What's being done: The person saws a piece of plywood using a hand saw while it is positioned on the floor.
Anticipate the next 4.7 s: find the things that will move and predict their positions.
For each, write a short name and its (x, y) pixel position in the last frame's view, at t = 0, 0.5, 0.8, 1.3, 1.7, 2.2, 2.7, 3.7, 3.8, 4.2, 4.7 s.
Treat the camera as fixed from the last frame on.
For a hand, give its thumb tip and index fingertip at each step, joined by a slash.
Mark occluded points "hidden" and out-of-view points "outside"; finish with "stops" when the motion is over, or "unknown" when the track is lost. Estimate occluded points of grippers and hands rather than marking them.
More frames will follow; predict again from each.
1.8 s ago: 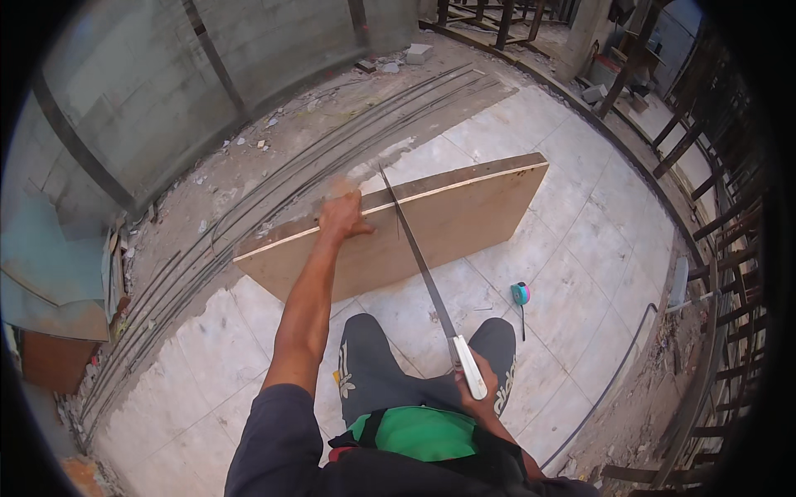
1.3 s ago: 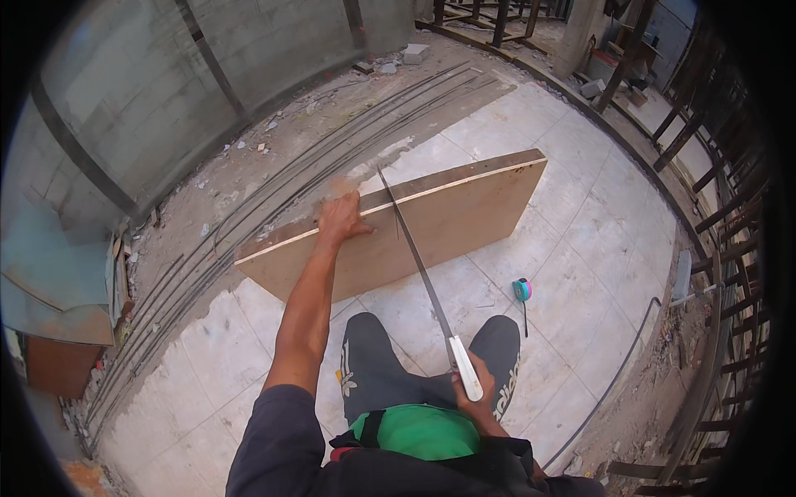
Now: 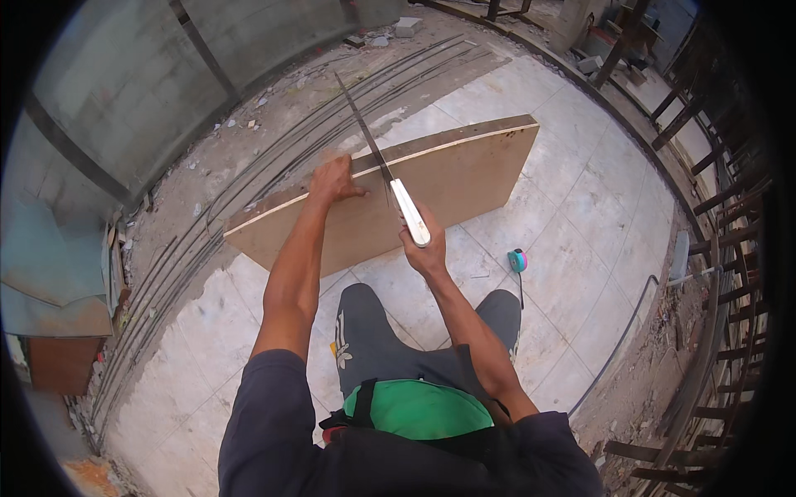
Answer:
hand saw with white handle: (386, 171) (386, 176) (423, 284) (417, 290) (417, 284) (416, 284) (413, 281) (411, 270) (425, 301) (418, 281) (415, 283)
left hand: (360, 195)/(339, 166) (360, 199)/(340, 169) (356, 198)/(336, 169) (344, 198)/(324, 171) (340, 200)/(320, 175) (341, 200)/(322, 174) (343, 204)/(321, 178) (347, 202)/(326, 177) (345, 202)/(323, 178) (345, 200)/(324, 174) (339, 190)/(318, 165)
right hand: (402, 239)/(406, 215) (404, 245)/(408, 219) (435, 336)/(441, 306) (425, 342)/(433, 305) (425, 348)/(434, 310) (429, 345)/(435, 308) (430, 341)/(436, 303) (427, 336)/(433, 298) (434, 350)/(442, 313) (432, 342)/(436, 307) (428, 344)/(431, 306)

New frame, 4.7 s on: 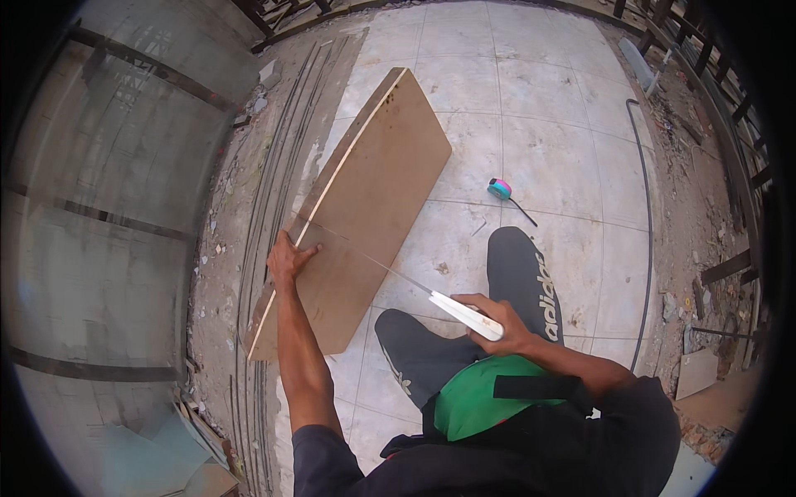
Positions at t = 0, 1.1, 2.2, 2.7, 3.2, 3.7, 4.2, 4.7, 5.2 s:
hand saw with white handle: (419, 286) (359, 240) (412, 285) (430, 284) (431, 287) (374, 249) (364, 243) (362, 235) (373, 243)
brown plywood panel: (354, 220) (361, 220) (344, 235) (344, 238) (345, 223) (352, 216) (342, 213) (345, 218) (342, 224)
left hand: (319, 248)/(290, 242) (337, 253)/(307, 244) (329, 242)/(300, 234) (330, 242)/(301, 232) (326, 249)/(297, 242) (329, 246)/(298, 240) (322, 228)/(292, 227) (326, 222)/(296, 223) (329, 229)/(299, 224)
right hand: (466, 328)/(445, 296) (394, 271)/(382, 245) (476, 322)/(455, 292) (488, 328)/(470, 290) (466, 316)/(450, 284) (406, 278)/(394, 251) (399, 274)/(388, 247) (402, 261)/(392, 241) (418, 267)/(406, 246)

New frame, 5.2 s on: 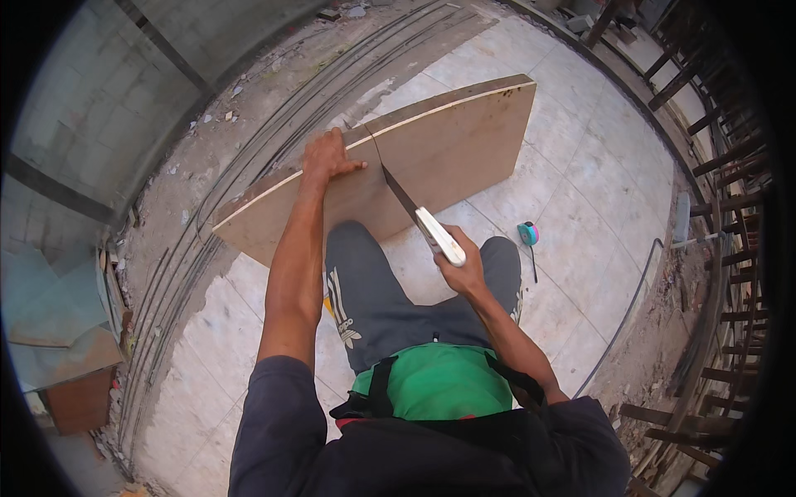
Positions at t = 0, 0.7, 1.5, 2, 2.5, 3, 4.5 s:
hand saw with white handle: (414, 210) (426, 247) (402, 194) (400, 199) (398, 184) (412, 199) (406, 204)
brown plywood panel: (382, 169) (366, 171) (377, 174) (379, 167) (384, 169) (386, 166) (382, 172)
left hand: (367, 166)/(337, 142) (350, 163)/(324, 140) (361, 162)/(332, 138) (355, 158)/(325, 136) (365, 158)/(334, 134) stops
right hand: (445, 259)/(444, 233) (454, 296)/(453, 266) (422, 239)/(421, 216) (418, 241)/(419, 216) (417, 222)/(417, 202) (430, 245)/(432, 226) (429, 246)/(429, 223)

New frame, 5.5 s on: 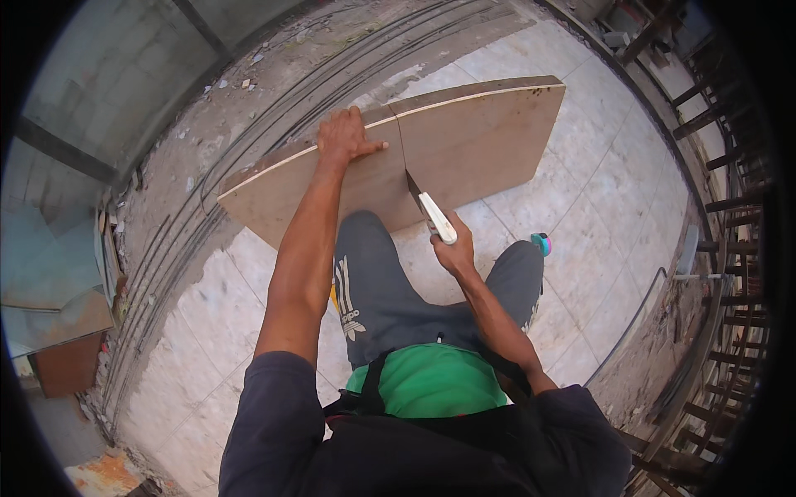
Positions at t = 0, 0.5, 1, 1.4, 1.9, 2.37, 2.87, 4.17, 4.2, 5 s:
hand saw with white handle: (422, 199) (418, 197) (418, 199) (441, 256) (442, 254) (450, 271) (449, 268) (411, 215) (412, 217) (422, 221)
right hand: (438, 247)/(440, 224) (437, 243)/(439, 221) (437, 244)/(439, 224) (458, 293)/(459, 264) (458, 293)/(459, 265) (465, 313)/(467, 286) (463, 301)/(464, 275) (423, 249)/(425, 225) (422, 253)/(425, 227) (439, 256)/(438, 231)

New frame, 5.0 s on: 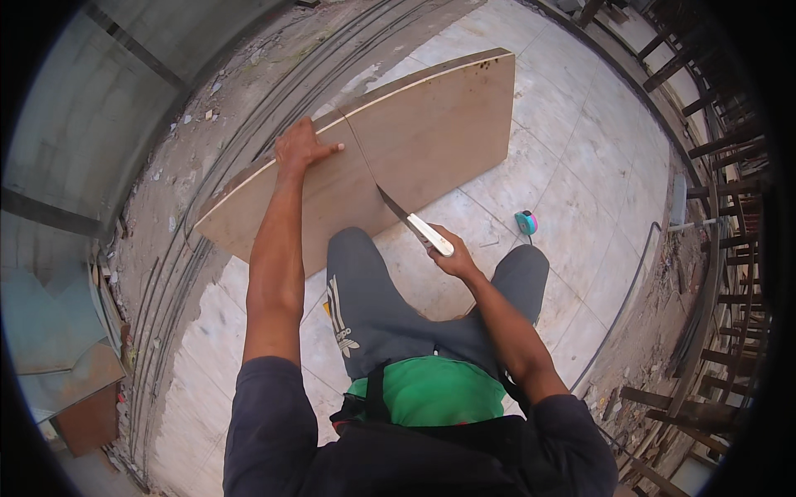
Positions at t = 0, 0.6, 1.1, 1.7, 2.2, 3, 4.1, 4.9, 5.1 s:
hand saw with white handle: (409, 220) (422, 221) (417, 222) (415, 226) (422, 231) (416, 226) (405, 209) (462, 276) (409, 216)
brown plywood panel: (368, 157) (368, 191) (368, 183) (355, 180) (361, 179) (366, 176) (372, 181) (357, 185) (370, 177)
left hand: (343, 150)/(309, 131) (338, 165)/(295, 160) (332, 165)/(288, 154) (324, 154)/(282, 147) (326, 144)/(280, 145) (336, 133)/(297, 137) (342, 130)/(305, 137) (331, 129)/(296, 137) (348, 125)/(311, 130)
right hand: (431, 252)/(427, 228) (443, 250)/(436, 225) (431, 255)/(428, 228) (437, 257)/(431, 227) (440, 261)/(437, 234) (439, 262)/(432, 228) (440, 251)/(432, 224) (491, 310)/(485, 285) (436, 254)/(429, 225)

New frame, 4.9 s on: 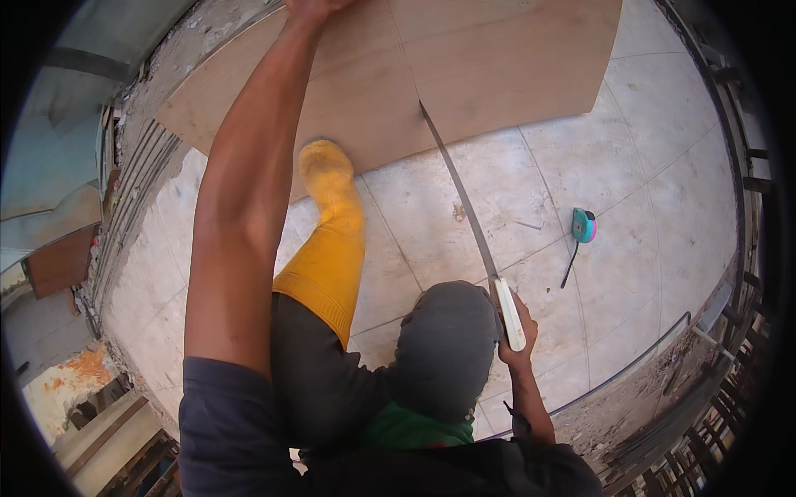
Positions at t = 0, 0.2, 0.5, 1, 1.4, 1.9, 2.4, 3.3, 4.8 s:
hand saw with white handle: (484, 248) (453, 136) (478, 251) (460, 194) (447, 118) (452, 124) (448, 131) (476, 239) (458, 208)
brown plywood panel: (400, 68) (421, 63) (402, 67) (405, 63) (425, 60) (426, 56) (426, 55) (403, 67) (405, 67)
right hand: (495, 310)/(505, 275) (465, 203)/(475, 162) (493, 309)/(504, 274) (473, 249)/(483, 211) (456, 178)/(465, 139) (462, 185)/(469, 147) (465, 192)/(472, 155) (492, 298)/(499, 265) (479, 265)/(487, 232)

